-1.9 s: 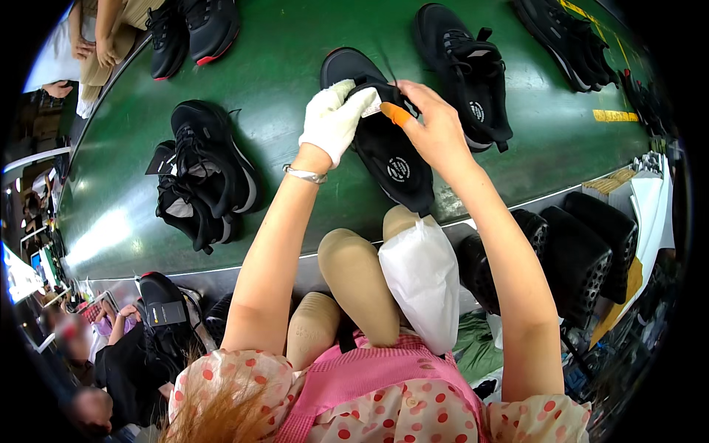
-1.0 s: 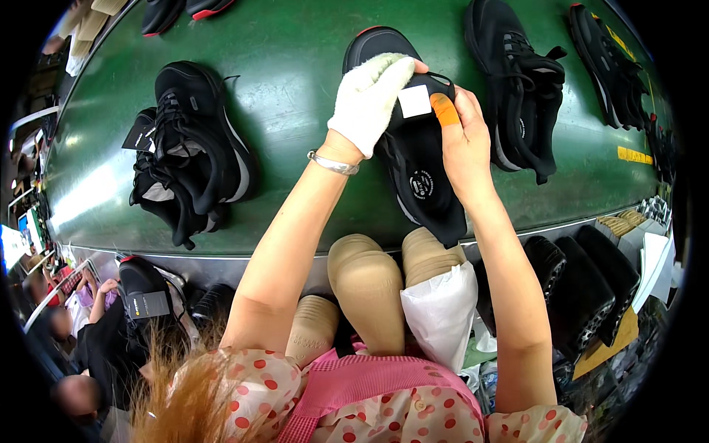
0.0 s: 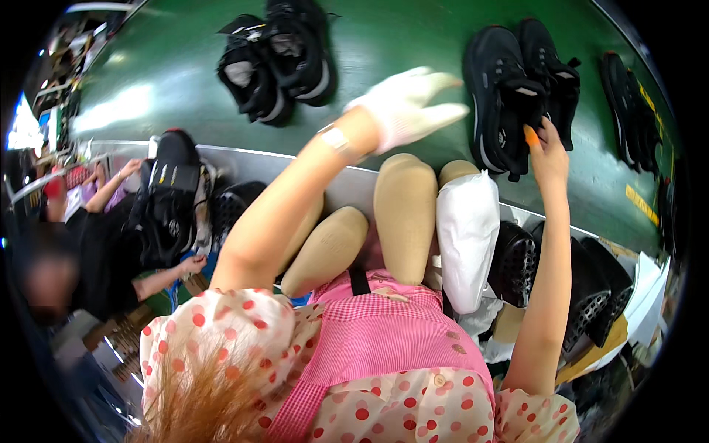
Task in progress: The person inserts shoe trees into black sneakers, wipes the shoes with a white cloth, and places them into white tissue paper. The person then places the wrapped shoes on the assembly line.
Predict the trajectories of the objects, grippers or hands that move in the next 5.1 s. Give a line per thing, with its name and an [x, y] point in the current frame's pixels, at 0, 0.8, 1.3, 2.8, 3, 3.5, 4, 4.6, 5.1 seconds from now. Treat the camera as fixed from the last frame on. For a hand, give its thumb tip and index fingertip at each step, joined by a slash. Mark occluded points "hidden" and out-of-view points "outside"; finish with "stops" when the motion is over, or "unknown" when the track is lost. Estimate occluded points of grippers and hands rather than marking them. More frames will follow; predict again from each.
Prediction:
black sneaker: [501, 100] [486, 101] stops
tan cardboard shoe tree: [327, 250] [349, 234] [345, 216] [483, 259] [535, 302] [607, 340] [670, 263] hidden hidden
white tissue paper sheet: hidden [628, 360] [628, 360] [630, 357] [633, 334] [631, 377] [589, 430] [600, 342] [588, 344]
left hand: [458, 117]/[448, 81] [347, 271]/[321, 241] [310, 236]/[287, 214] [470, 330]/[493, 291] [536, 368]/[555, 327] [616, 358]/[611, 344] [600, 324]/[604, 325] [586, 301]/[594, 299] [563, 310]/[572, 307]
right hand: [534, 135]/[541, 119] [384, 253]/[374, 240] [300, 210]/[305, 187] [623, 335]/[627, 330] [624, 315]/[626, 315] [648, 346]/[647, 342] [585, 390]/[596, 389] [615, 333]/[651, 319] [604, 339]/[649, 314]

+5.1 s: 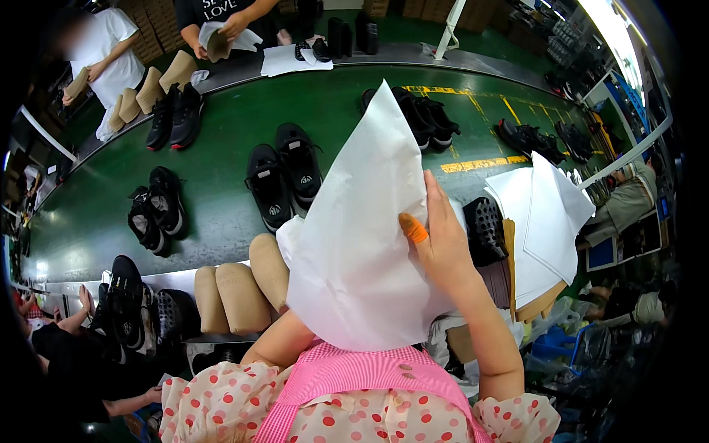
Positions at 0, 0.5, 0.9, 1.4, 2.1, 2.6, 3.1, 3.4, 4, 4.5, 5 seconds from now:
white tissue paper sheet: [366, 227] [368, 240] [387, 216] [378, 211] [374, 274] [367, 260] [365, 274] [341, 264] [332, 282] [308, 247] [303, 244]
left hand: [382, 249]/[395, 244] [385, 247]/[397, 242] [326, 216]/[331, 197] [355, 199]/[356, 188] [337, 228]/[337, 222] [334, 237]/[348, 234] [311, 236]/[352, 229] [295, 237]/[314, 218] [294, 263]/[348, 225] [276, 243]/[286, 217] [260, 232]/[290, 207]
right hand: [400, 221]/[435, 173] [399, 241]/[414, 209] [403, 226]/[435, 201] [377, 246]/[419, 201] [379, 209]/[374, 183] [397, 189]/[372, 209] [392, 209]/[365, 212] [368, 249]/[366, 215] [371, 253]/[329, 264] [347, 309]/[354, 244] [348, 268]/[357, 238]

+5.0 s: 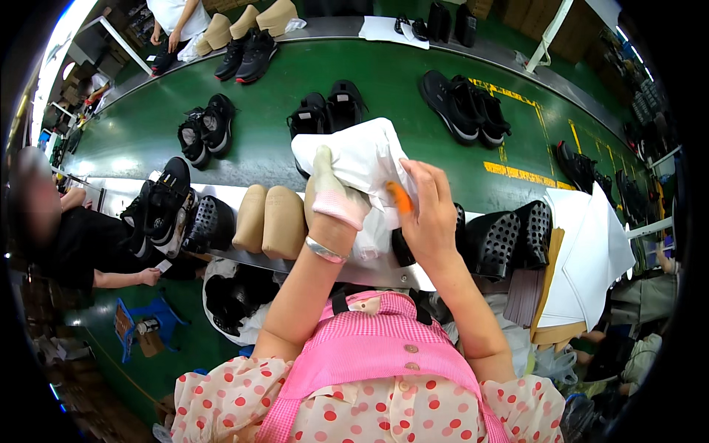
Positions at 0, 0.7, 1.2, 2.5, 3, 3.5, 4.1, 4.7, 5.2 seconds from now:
black sneaker: [310, 119] [310, 119] [310, 119] [310, 119] [310, 119] [310, 119] [310, 119] [262, 115] [256, 120]
white tissue paper sheet: [357, 161] [340, 145] [410, 162] [383, 203] [290, 153] [244, 158] [254, 140] [288, 137] [281, 135]
left hand: [321, 145]/[354, 136] [325, 151]/[351, 137] [364, 186]/[333, 152] [298, 138]/[320, 153] [237, 134]/[258, 129] [233, 162]/[251, 155] [252, 148]/[268, 147] [276, 132]/[274, 122] [273, 138]/[272, 131]
right hand: [391, 192]/[407, 160] [427, 175]/[405, 166] [482, 167]/[464, 174] [433, 203]/[421, 210] [331, 142]/[321, 146] [282, 159]/[276, 163] [253, 161]/[279, 144] [291, 134]/[316, 132] [282, 142]/[299, 124]

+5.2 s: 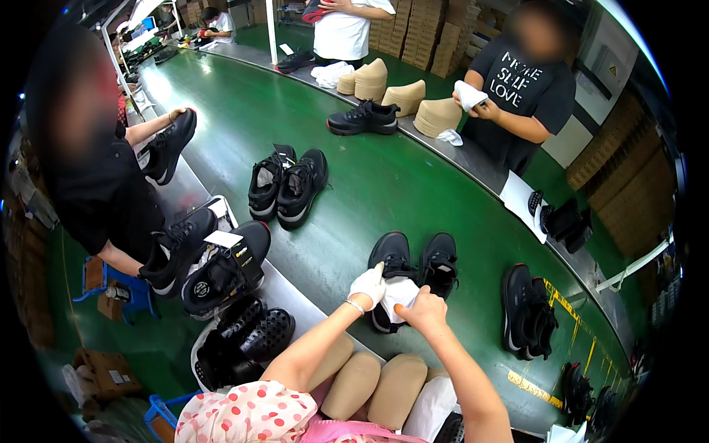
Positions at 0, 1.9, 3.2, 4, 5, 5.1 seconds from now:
black sneaker: [391, 271] [365, 266] [348, 268] [343, 265] [418, 387] [415, 397]
white tissue paper sheet: [400, 297] [365, 281] [354, 279] [344, 273] hidden hidden
left hand: [381, 277]/[381, 262] [369, 284]/[352, 284] [347, 285]/[332, 261] [344, 273]/[336, 268] [380, 399]/[390, 392] [375, 412]/[384, 406]
right hand: [398, 307]/[424, 297] [370, 299]/[383, 294] [356, 295]/[374, 275] [356, 286]/[366, 282] [490, 354]/[489, 323] [487, 370]/[483, 338]

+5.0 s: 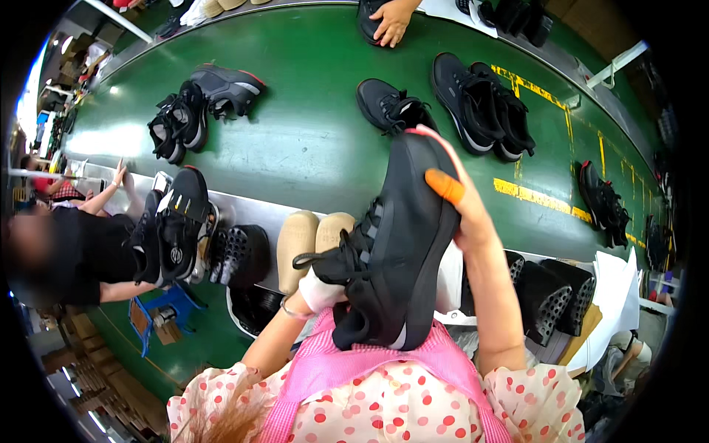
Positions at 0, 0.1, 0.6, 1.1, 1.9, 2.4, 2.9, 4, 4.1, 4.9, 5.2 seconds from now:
black sneaker: [399, 246] [403, 262] [439, 324] [452, 339] [425, 345] [415, 328] [402, 333] [374, 279] [312, 201] [296, 136] [296, 136]
black sneaker: [397, 111] [397, 111] [397, 111] [397, 111] [397, 111] [397, 111] [397, 111] [397, 111] [397, 111] [375, 117] [405, 135]
pair of black sneakers: [483, 107] [483, 107] [483, 107] [483, 107] [483, 107] [483, 107] [483, 107] [483, 107] [483, 107] [477, 113] [538, 156]
left hand: [357, 276]/[362, 264] [361, 293]/[368, 283] [405, 356]/[410, 327] [427, 351]/[438, 318] [391, 382]/[389, 352] [408, 355]/[403, 322] [360, 358]/[393, 328] [334, 300]/[329, 264] [282, 206]/[275, 179] [367, 112]/[356, 104] [388, 104]/[389, 111]
right hand: [432, 172]/[422, 131] [440, 197]/[425, 155] [487, 265]/[485, 209] [515, 308]/[524, 235] [466, 301]/[451, 242] [456, 257]/[424, 237] [411, 245]/[379, 249] [399, 193]/[374, 191] [415, 178]/[415, 153] [486, 161]/[498, 151] [537, 201]/[546, 194]

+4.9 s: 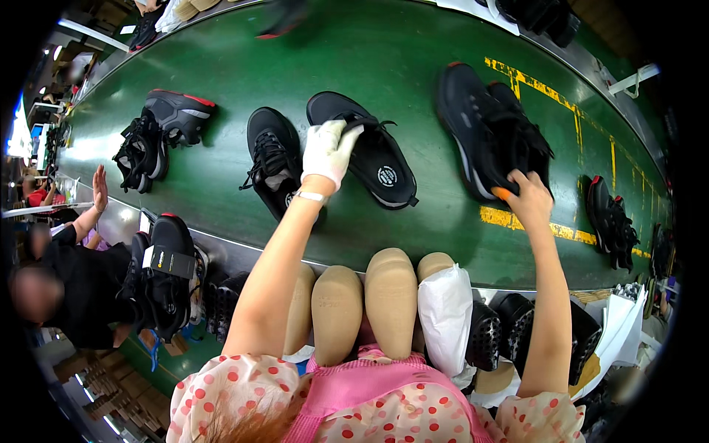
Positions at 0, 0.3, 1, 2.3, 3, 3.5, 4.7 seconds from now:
black sneaker: [366, 148] [402, 175] [428, 194] [433, 216] stops
pair of black sneakers: [493, 133] [558, 184] [552, 200] stops
tan cardboard shoe tree: [337, 313] [337, 313] [337, 313] [338, 337] [394, 335] [533, 389] hidden
white tissue paper sheet: hidden hidden hidden [609, 350] [609, 350] [609, 350] [568, 428]
left hand: [357, 136]/[344, 124] [383, 128]/[384, 133] [362, 210]/[362, 194] [324, 293]/[325, 292] [372, 228]/[360, 198] [519, 318]/[521, 288] [555, 383]/[558, 377]
right hand: [500, 192]/[514, 180] [550, 236]/[561, 228] [438, 221]/[451, 220] [328, 320]/[338, 299] [435, 302]/[435, 288] [569, 385]/[573, 371] outside/[541, 438]

